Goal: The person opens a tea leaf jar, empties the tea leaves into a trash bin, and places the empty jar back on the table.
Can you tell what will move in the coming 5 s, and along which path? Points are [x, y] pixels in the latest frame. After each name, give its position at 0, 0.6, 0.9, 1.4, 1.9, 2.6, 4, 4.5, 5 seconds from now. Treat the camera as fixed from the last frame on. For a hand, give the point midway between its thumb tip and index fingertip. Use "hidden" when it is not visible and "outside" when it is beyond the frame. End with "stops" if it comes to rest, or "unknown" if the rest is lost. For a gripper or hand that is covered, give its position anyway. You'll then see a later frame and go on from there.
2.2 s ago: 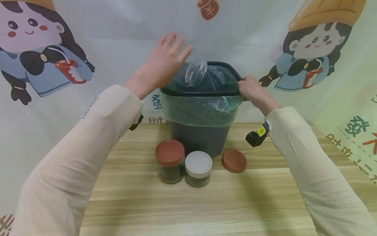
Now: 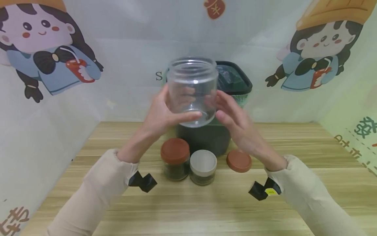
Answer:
large clear empty jar: [193, 92] [216, 147] [229, 163] [233, 179] [230, 182] [231, 181] [235, 161] [235, 159] [235, 157]
left hand: [189, 98] [207, 152] [218, 165] [221, 177] [218, 180] [216, 181] [221, 172] [221, 168] [220, 172]
right hand: [209, 100] [212, 149] [220, 163] [224, 178] [222, 179] [224, 177] [230, 156] [231, 154] [237, 158]

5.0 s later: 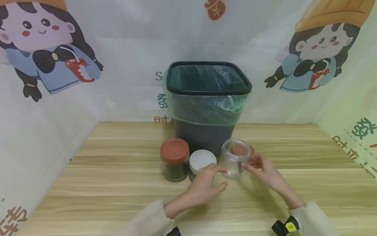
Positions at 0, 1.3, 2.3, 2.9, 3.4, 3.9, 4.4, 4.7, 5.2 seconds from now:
small clear jar of tea leaves: [194, 173] [202, 174] [206, 191] [206, 198] stops
white jar lid: [202, 159] [203, 161] [206, 178] [206, 186] stops
left hand: [219, 172] [191, 171] [194, 179] [200, 184] [199, 185] stops
right hand: [236, 158] [202, 161] [204, 177] [201, 181] [194, 181] stops

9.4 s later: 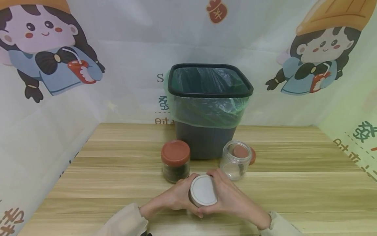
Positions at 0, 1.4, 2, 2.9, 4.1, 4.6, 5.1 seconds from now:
white jar lid: [204, 190] [205, 190] [203, 191] [204, 192] [203, 190] [206, 186] [229, 185]
right hand: [197, 186] [195, 186] [195, 186] [196, 186] [196, 186] [197, 182] [216, 180]

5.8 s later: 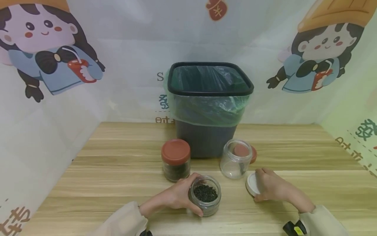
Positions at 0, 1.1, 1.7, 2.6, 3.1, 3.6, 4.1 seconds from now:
small clear jar of tea leaves: [205, 196] [205, 196] [206, 196] [206, 195] [207, 184] [207, 157] [207, 148]
white jar lid: [255, 184] [255, 170] [259, 169] stops
left hand: [199, 190] [199, 189] [201, 190] [200, 189] [203, 179] [201, 154] [199, 149]
right hand: [246, 181] [243, 167] [244, 171] [201, 189] [203, 179] [204, 155] [203, 147]

